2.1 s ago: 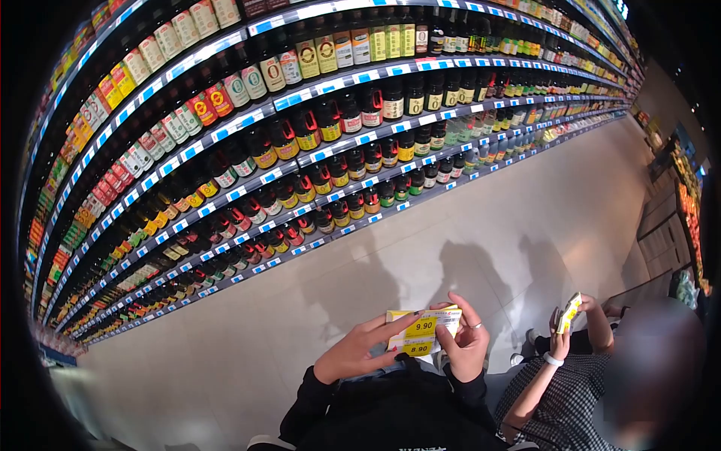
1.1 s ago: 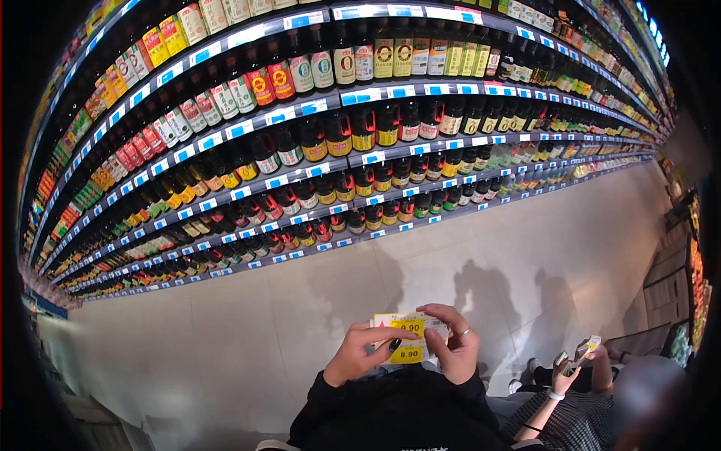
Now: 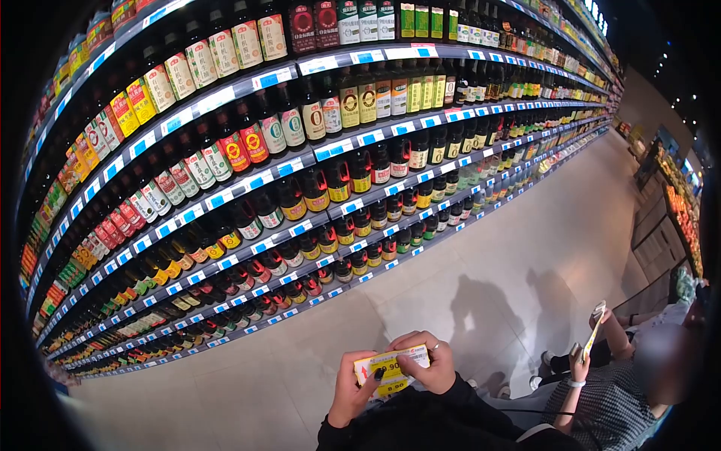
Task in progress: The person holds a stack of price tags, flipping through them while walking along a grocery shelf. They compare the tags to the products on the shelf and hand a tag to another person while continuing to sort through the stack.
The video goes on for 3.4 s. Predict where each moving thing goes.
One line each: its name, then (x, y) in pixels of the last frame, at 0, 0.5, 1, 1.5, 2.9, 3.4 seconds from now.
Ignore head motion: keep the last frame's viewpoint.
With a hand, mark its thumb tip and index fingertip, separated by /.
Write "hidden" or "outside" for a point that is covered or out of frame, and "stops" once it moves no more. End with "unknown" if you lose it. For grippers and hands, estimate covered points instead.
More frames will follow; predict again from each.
stack of yellow and white price tags: (391, 370) (386, 368) (380, 359) (387, 363) (408, 358) (406, 354)
left hand: (379, 373)/(369, 356) (374, 372)/(365, 353) (369, 363)/(364, 345) (373, 361)/(369, 345) (397, 360)/(394, 348) (395, 357)/(391, 345)
right hand: (399, 359)/(399, 349) (395, 356)/(395, 347) (390, 349)/(389, 342) (395, 351)/(394, 341) (417, 351)/(416, 339) (413, 347)/(414, 335)

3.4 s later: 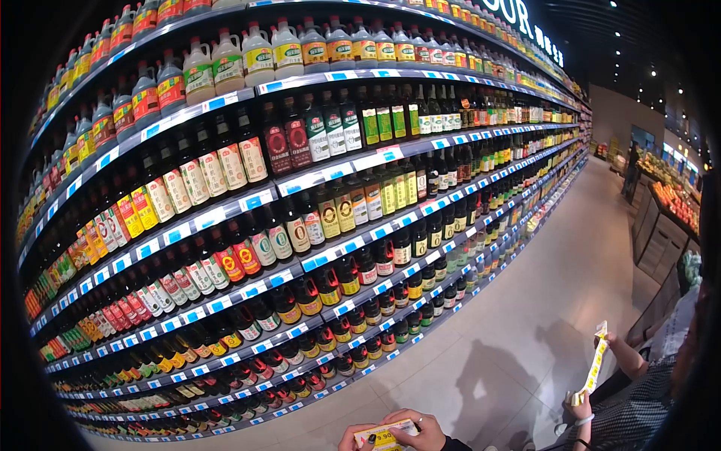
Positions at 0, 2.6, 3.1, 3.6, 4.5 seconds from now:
stack of yellow and white price tags: (384, 436) hidden hidden hidden (401, 438)

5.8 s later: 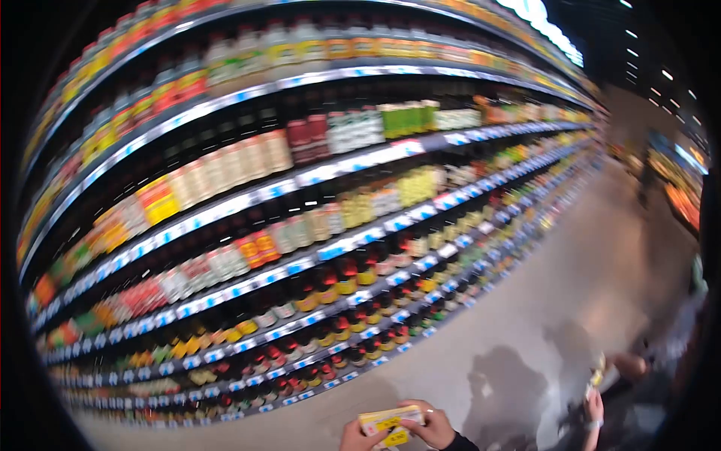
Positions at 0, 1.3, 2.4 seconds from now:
stack of yellow and white price tags: (390, 426) (278, 445) (233, 411)
left hand: (387, 429)/(382, 419) outside/(276, 447) (230, 413)/(230, 409)
right hand: (402, 422)/(401, 406) (281, 445)/(274, 425) (241, 411)/(236, 395)

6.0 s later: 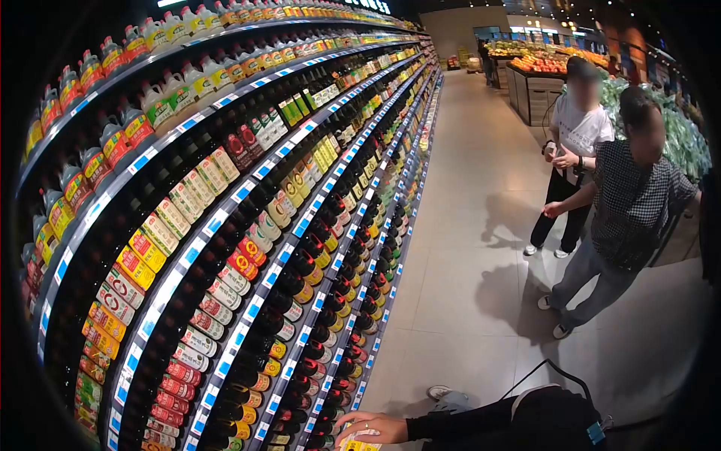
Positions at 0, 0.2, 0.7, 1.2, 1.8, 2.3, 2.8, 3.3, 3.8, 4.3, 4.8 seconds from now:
stack of yellow and white price tags: (359, 442) (364, 448) (363, 450) (355, 449) outside outside outside outside outside outside (356, 450)
left hand: outside/(335, 450) outside outside outside outside outside outside outside outside outside outside/(339, 450)
right hand: (357, 438)/(341, 437) (365, 436)/(348, 438) (365, 440)/(347, 444) (353, 443)/(344, 445) outside outside outside outside/(308, 450) outside/(313, 450) outside/(313, 446) (372, 446)/(345, 421)

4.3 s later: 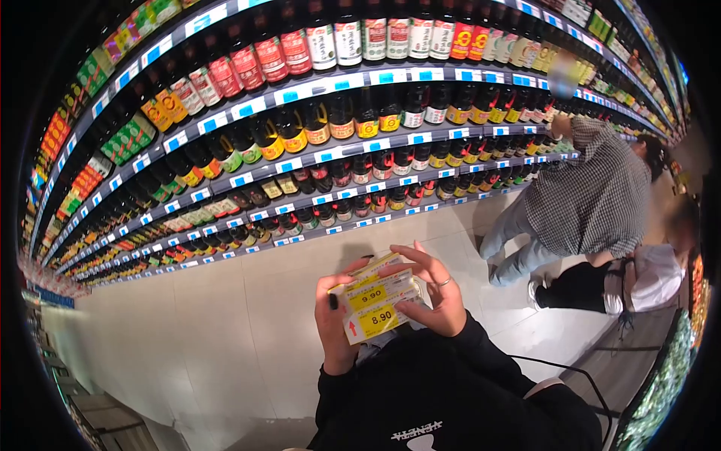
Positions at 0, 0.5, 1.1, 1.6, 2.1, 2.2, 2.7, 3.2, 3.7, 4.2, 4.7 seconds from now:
stack of yellow and white price tags: (379, 302) (434, 304) (584, 344) (626, 341) (658, 316) (662, 313) (670, 305) (673, 288) (678, 252) (676, 220) (669, 196)
left hand: (339, 296)/(351, 283) (392, 300)/(409, 282) (575, 329)/(577, 325) (624, 333)/(626, 327) (658, 310)/(660, 307) (663, 307)/(664, 305) (671, 300)/(670, 298) (670, 288)/(669, 285) (676, 249)/(676, 246) (675, 219)/(674, 216) (667, 195)/(666, 193)
right hand: (398, 306)/(401, 253) (449, 316)/(467, 266) (587, 352)/(602, 328) (627, 348)/(634, 339) (659, 324)/(663, 319) (661, 321)/(664, 316) (670, 311)/(672, 301) (676, 288)/(676, 278) (680, 254)/(681, 246) (677, 220)/(677, 212) (670, 195)/(668, 188)

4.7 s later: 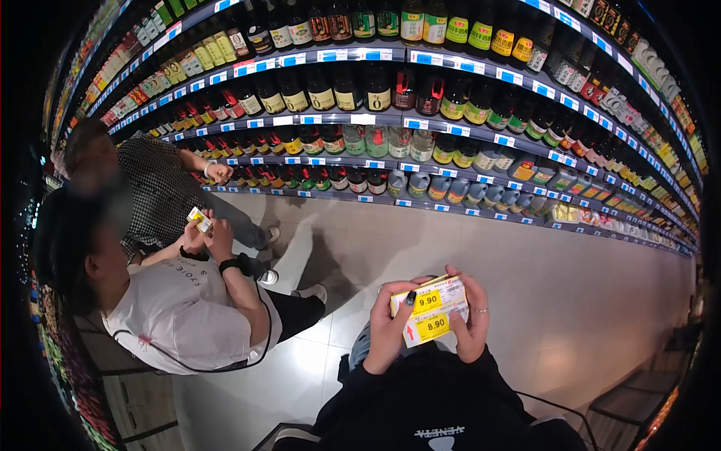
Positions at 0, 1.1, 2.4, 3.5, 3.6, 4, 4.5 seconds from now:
stack of yellow and white price tags: (431, 311) (433, 218) (420, 224) (401, 222) stops
left hand: (413, 298)/(413, 287) (420, 218)/(412, 203) (401, 224)/(396, 210) (387, 224)/(382, 209) (386, 223)/(382, 208) stops
right hand: (454, 311)/(462, 276) (451, 223)/(453, 189) (430, 246)/(434, 218) (419, 245)/(417, 227) stops

